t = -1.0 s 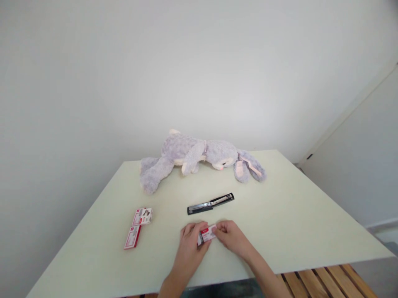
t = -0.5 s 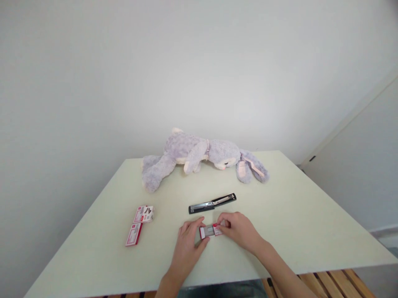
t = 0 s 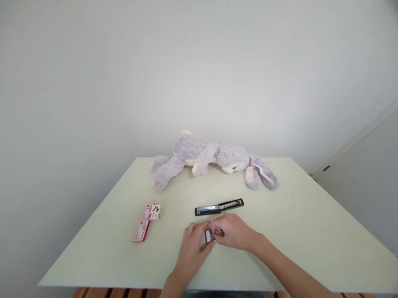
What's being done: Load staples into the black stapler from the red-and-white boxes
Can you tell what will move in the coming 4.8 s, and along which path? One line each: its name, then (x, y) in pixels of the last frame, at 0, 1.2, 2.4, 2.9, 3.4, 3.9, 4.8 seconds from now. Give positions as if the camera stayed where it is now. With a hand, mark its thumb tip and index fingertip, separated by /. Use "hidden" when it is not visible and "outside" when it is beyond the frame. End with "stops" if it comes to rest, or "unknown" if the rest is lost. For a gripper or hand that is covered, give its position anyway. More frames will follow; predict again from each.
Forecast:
black stapler: (219, 207) (219, 207) (225, 218) (225, 218) (218, 220) (221, 212) (238, 218)
red-and-white staple box with grey picture: (210, 235) (225, 235) (220, 235) (220, 235) (220, 235) (226, 234) (216, 223)
left hand: (210, 242)/(211, 223) (211, 234)/(213, 230) (211, 228)/(210, 220) (209, 228)/(210, 220) (210, 227)/(210, 220) (208, 245)/(227, 237) (216, 230)/(218, 218)
right hand: (219, 235)/(218, 236) (231, 237)/(227, 231) (219, 221)/(218, 221) (222, 232)/(218, 226) (224, 218)/(225, 214) (224, 217)/(224, 214) (238, 219)/(238, 216)

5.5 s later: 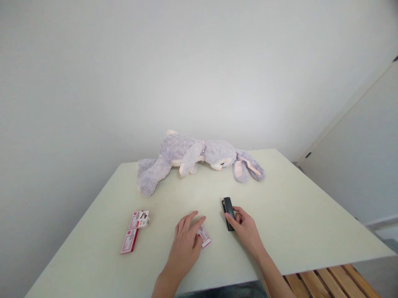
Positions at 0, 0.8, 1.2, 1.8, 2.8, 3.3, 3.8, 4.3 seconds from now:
black stapler: (229, 214) (215, 221) (216, 222) (216, 223) (215, 224) (215, 224) stops
red-and-white staple box with red border: (129, 241) (129, 241) (142, 249) (209, 234) (208, 234) hidden hidden hidden
red-and-white staple box with red border: (135, 220) (135, 220) (135, 220) (135, 220) (137, 249) (207, 233) (257, 213) (257, 213)
small white box with stapler picture: (144, 219) (144, 219) (144, 219) (144, 219) (144, 219) (144, 219) (144, 219) (195, 214)
left hand: (198, 238)/(207, 220) (180, 228)/(177, 214) (141, 250)/(139, 235) (212, 246)/(212, 226) (140, 254)/(139, 237) (206, 244)/(212, 223) (172, 220)/(171, 213) (193, 215)/(192, 217)
right hand: (228, 214)/(230, 211) (214, 225)/(216, 220) (215, 224)/(216, 219) (217, 226)/(218, 227) (216, 228)/(218, 230) (215, 229)/(218, 231) (220, 240)/(224, 222) (215, 246)/(216, 218)

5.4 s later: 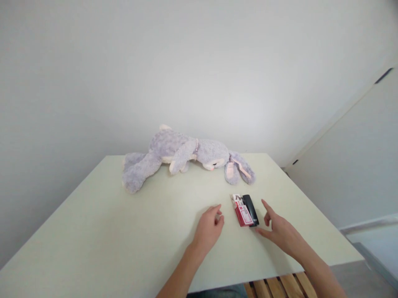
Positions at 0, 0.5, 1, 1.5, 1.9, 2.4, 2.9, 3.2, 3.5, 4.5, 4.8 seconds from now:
left hand: (221, 216)/(224, 206) (178, 235)/(176, 214) (178, 234)/(175, 214) unknown
right hand: (259, 225)/(261, 202) (196, 234)/(195, 214) stops

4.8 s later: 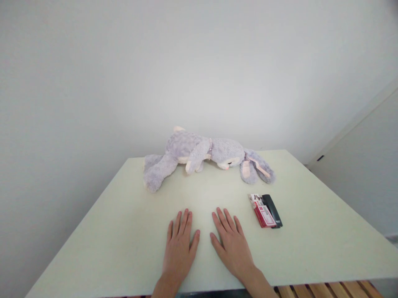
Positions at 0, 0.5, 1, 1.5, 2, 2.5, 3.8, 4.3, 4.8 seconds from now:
black stapler: (272, 211) (272, 211) (269, 210) (205, 234) (220, 235) (218, 234) (221, 225) stops
red-and-white staple box with grey picture: hidden hidden hidden hidden (186, 247) (186, 247) (186, 247) (215, 246) (204, 246)
red-and-white staple box with red border: hidden hidden hidden hidden (174, 223) (170, 213) stops
red-and-white staple box with red border: (267, 216) (267, 216) (262, 217) (189, 242) (169, 219) hidden (156, 242) stops
small white box with stapler picture: (256, 199) (256, 199) (257, 199) (196, 224) (194, 218) stops
left hand: (197, 233)/(194, 213) (199, 231)/(201, 218) (258, 205)/(252, 206) (193, 231)/(189, 222) (173, 218)/(171, 209) (163, 239)/(170, 225) (199, 259)/(205, 244) (203, 255)/(206, 243) (200, 255)/(206, 237)

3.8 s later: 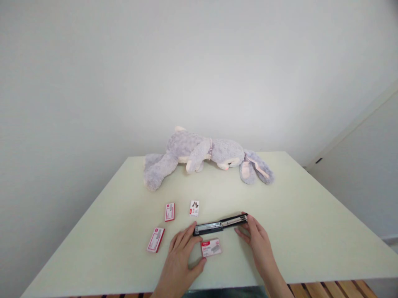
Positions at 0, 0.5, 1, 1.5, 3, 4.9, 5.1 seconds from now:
black stapler: (221, 224) (223, 223) (223, 223) (223, 223) (211, 223) (150, 227) (150, 227)
red-and-white staple box with grey picture: (211, 248) (214, 245) (203, 246) (203, 244) (203, 247) (138, 238) (138, 236)
red-and-white staple box with red border: (170, 211) (170, 211) (170, 211) (170, 211) (170, 211) (133, 218) (135, 216)
red-and-white staple box with red border: (155, 239) (155, 239) (155, 239) (155, 239) (155, 239) (128, 238) (128, 237)
small white box with stapler picture: (194, 208) (194, 208) (194, 208) (194, 208) (194, 208) (141, 217) (142, 215)
left hand: (198, 258)/(204, 243) (202, 254)/(205, 242) (199, 254)/(206, 236) (199, 253)/(204, 238) (202, 253)/(202, 242) (136, 231)/(134, 215) (180, 235)/(181, 217)
right hand: (251, 217)/(244, 216) (223, 240)/(224, 250) (204, 229)/(204, 229) (213, 249)/(207, 249) (214, 228)/(215, 224) unknown

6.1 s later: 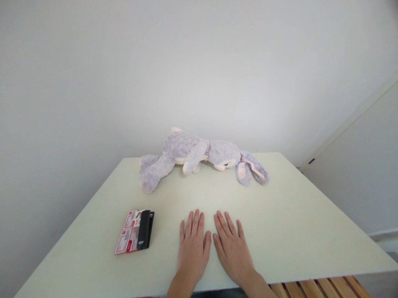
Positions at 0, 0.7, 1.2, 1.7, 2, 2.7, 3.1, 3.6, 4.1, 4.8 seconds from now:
black stapler: (146, 229) (146, 229) (146, 229) (146, 229) (146, 229) (146, 229) (146, 229) (146, 229) (161, 216) (209, 212)

